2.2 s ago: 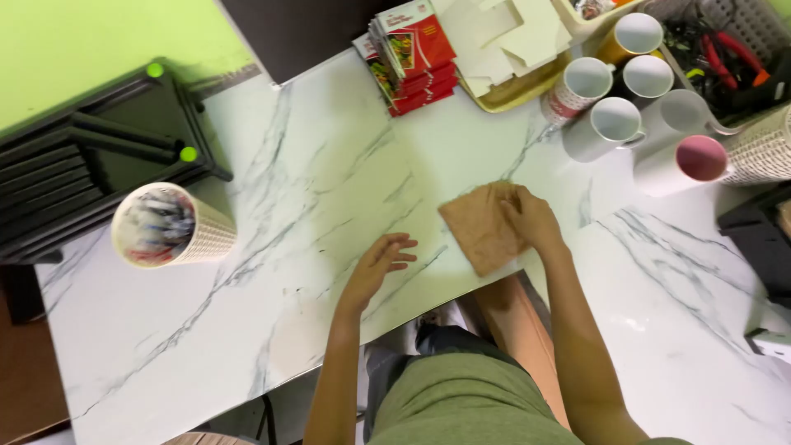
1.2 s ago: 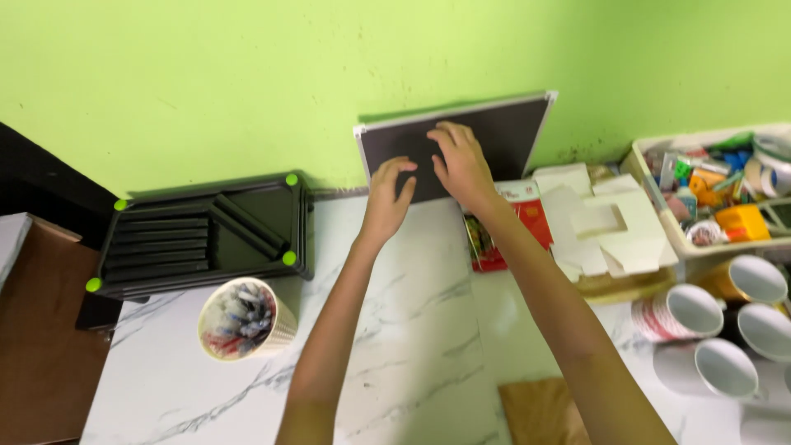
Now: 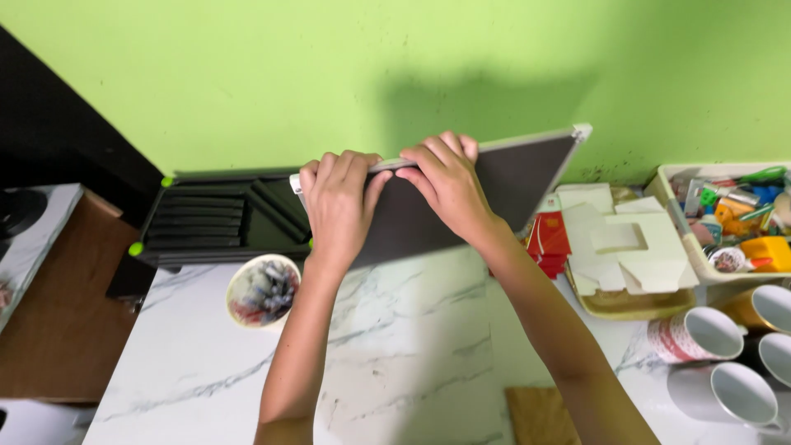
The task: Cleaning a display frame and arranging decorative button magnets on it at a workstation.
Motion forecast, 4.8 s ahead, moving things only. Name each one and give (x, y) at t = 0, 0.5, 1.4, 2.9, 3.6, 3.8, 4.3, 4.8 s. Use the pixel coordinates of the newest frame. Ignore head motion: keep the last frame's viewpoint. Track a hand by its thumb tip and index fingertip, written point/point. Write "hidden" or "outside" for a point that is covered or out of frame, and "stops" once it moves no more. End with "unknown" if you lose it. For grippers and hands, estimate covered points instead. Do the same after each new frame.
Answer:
brown cleaning cloth: (539, 418) (539, 418) (537, 401) (474, 323) (431, 247) (427, 248) (339, 272) (376, 346)
black display board with white frame: (439, 204) (424, 337) (409, 329) (394, 309) (392, 318) (389, 315) (387, 307) (428, 339)
left hand: (388, 174)/(374, 162) (374, 271)/(364, 276) (423, 299)/(420, 270) (415, 292)/(409, 261) (356, 299)/(340, 273) (323, 319)/(298, 294) (316, 317)/(298, 291) (343, 315)/(331, 288)
right hand: (400, 172)/(405, 158) (391, 286)/(390, 271) (504, 405)/(538, 372) (453, 354)/(473, 320) (406, 266)/(417, 238) (404, 265)/(419, 239) (313, 304)/(310, 277) (361, 398)/(347, 371)

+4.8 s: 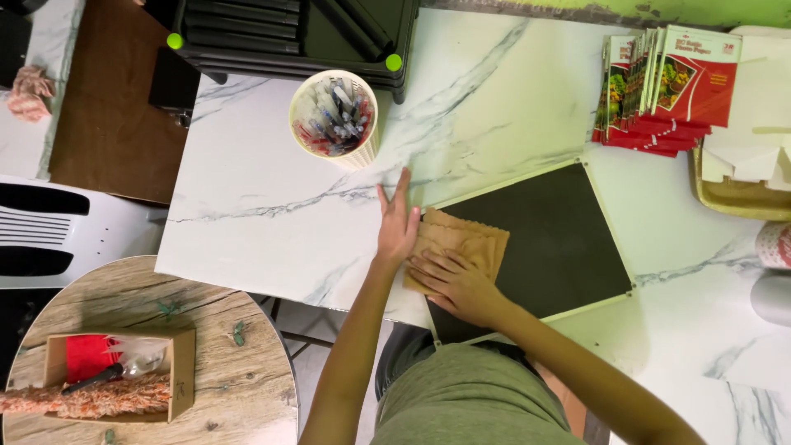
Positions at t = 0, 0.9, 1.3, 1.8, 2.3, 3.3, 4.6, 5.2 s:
brown cleaning cloth: (457, 251) (475, 229) (543, 231) (535, 197) (644, 244) (517, 250) outside outside
black display board with white frame: (525, 253) (537, 200) (541, 193) (531, 194) (532, 197) (564, 209) (620, 266) (620, 266)
left hand: (412, 203)/(397, 170) (436, 183)/(430, 156) (450, 196)/(438, 162) (447, 188)/(443, 164) (458, 195)/(447, 168) (462, 206)/(469, 189) outside/(784, 434) (735, 407)/(757, 402)
right hand: (429, 289)/(415, 262) (440, 267)/(425, 243) (507, 255)/(506, 224) (474, 203)/(486, 167) (592, 237)/(617, 209) (504, 253)/(494, 243) outside (755, 444)/outside

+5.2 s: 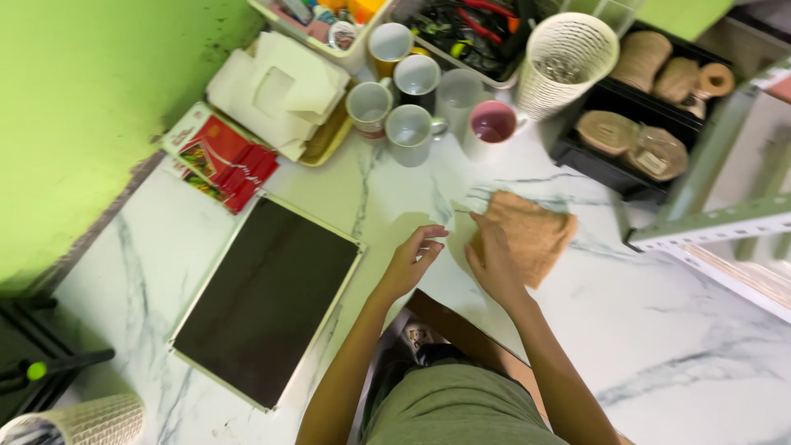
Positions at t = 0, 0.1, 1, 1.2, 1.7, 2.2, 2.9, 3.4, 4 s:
stack of button magnets: (342, 36) (342, 36) (334, 53) (342, 61) (303, 53) (292, 239) (251, 343) (257, 370) (251, 373)
left hand: (438, 247)/(441, 230) (424, 235)/(428, 220) (350, 70)/(336, 45) (355, 83)/(338, 64) (325, 88)/(301, 53) (334, 244)/(300, 235) (293, 323)/(282, 300) (296, 343)/(300, 322) (288, 349)/(298, 329)
right hand: (467, 249)/(473, 213) (444, 238)/(445, 212) (350, 64)/(337, 38) (359, 83)/(343, 50) (333, 89)/(306, 33) (343, 244)/(327, 223) (315, 339)/(287, 295) (306, 363)/(286, 331) (305, 364)/(287, 335)

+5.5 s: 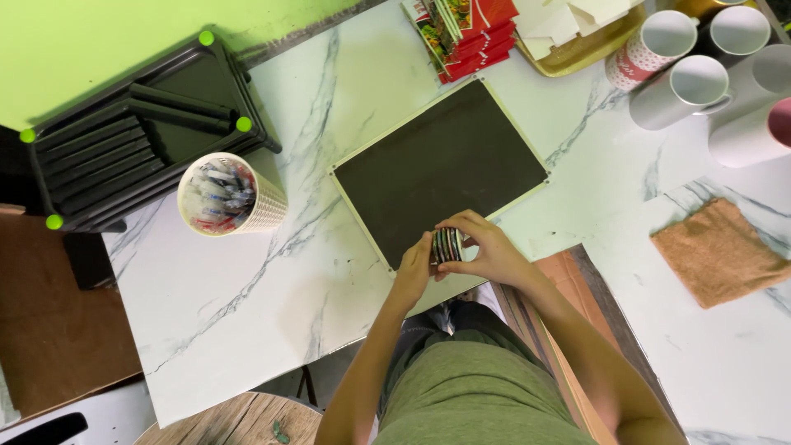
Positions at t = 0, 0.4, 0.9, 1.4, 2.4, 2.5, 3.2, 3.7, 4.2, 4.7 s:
stack of button magnets: (446, 245) (474, 254) (495, 242) (504, 232) (507, 228) (512, 226) (519, 226) (526, 240) (532, 230) (528, 212)
round button magnet: hidden hidden hidden (531, 210) (561, 171) stops
round button magnet: hidden hidden hidden hidden (531, 208) (545, 208) (595, 181) stops
left hand: (426, 234)/(446, 242) (480, 255)/(478, 242) (502, 240)/(510, 237) (500, 214)/(519, 227) (500, 205)/(519, 220) (505, 205)/(524, 227) (507, 200)/(532, 219) (522, 215)/(537, 228) (526, 201)/(549, 226) (519, 190)/(534, 200)
right hand: (442, 269)/(438, 226) (458, 282)/(460, 231) (497, 261)/(500, 217) (536, 213)/(524, 202) (529, 211)/(520, 200) (556, 199)/(548, 199) (525, 229)/(533, 194) (539, 228)/(535, 216) (640, 189)/(648, 180) (521, 232)/(527, 191)

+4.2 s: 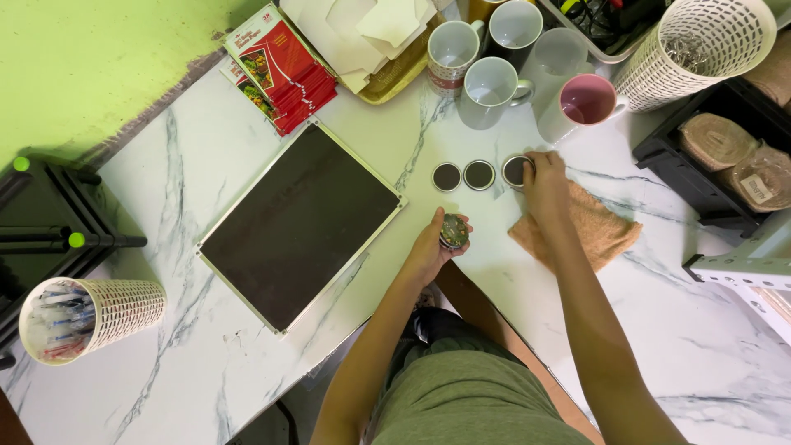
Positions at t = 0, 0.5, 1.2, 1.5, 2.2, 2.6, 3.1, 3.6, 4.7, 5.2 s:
black display board with white frame: (300, 226) (300, 226) (300, 226) (300, 226) (300, 226) (300, 226) (297, 231) (312, 262) outside outside
stack of button magnets: (452, 231) (441, 218) (416, 193) (417, 190) hidden hidden hidden hidden hidden hidden
round button magnet: hidden hidden hidden hidden (410, 170) (411, 171) (450, 187) stops
round button magnet: hidden hidden hidden hidden (383, 140) (391, 124) (427, 151) stops
left hand: (437, 207)/(465, 222) (427, 200)/(444, 203) (406, 182)/(425, 183) (401, 177)/(416, 177) (380, 136)/(377, 131) (392, 132)/(390, 123) (332, 214)/(329, 206) (285, 323)/(267, 326) outside outside
right hand: (525, 164)/(529, 154) (440, 240)/(431, 200) (447, 153)/(446, 131) (413, 209)/(408, 173) (417, 165)/(413, 151) (417, 176)/(411, 163) (399, 196)/(391, 178) (396, 200)/(403, 172) (289, 404)/(286, 385) (280, 404)/(275, 364)

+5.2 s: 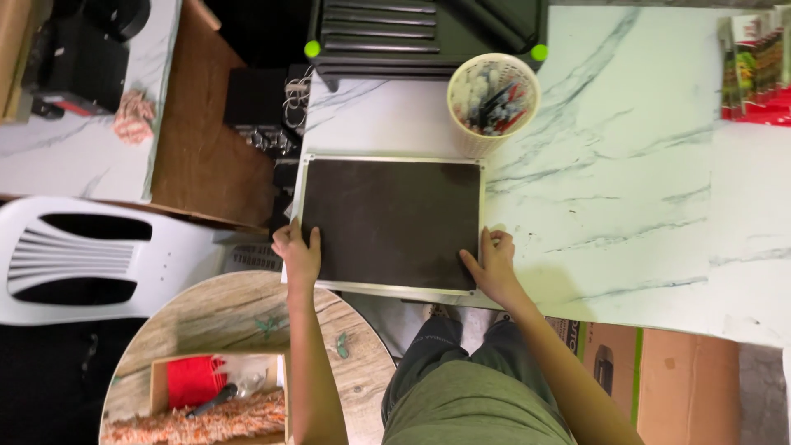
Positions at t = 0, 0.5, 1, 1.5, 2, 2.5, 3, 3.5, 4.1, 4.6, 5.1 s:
black display board with white frame: (391, 224) (412, 213) stops
white woven basket of metal pins: outside outside outside outside outside outside outside outside (717, 298) (650, 263) (672, 270)
left hand: (317, 231)/(296, 218) (548, 263)/(558, 243) (775, 342)/(789, 340) outside outside outside outside outside outside (777, 343)/(786, 251) outside
right hand: (464, 254)/(486, 228) (539, 261)/(568, 225) (775, 379)/outside outside outside outside outside outside outside (768, 340)/outside (727, 300)/(756, 258)

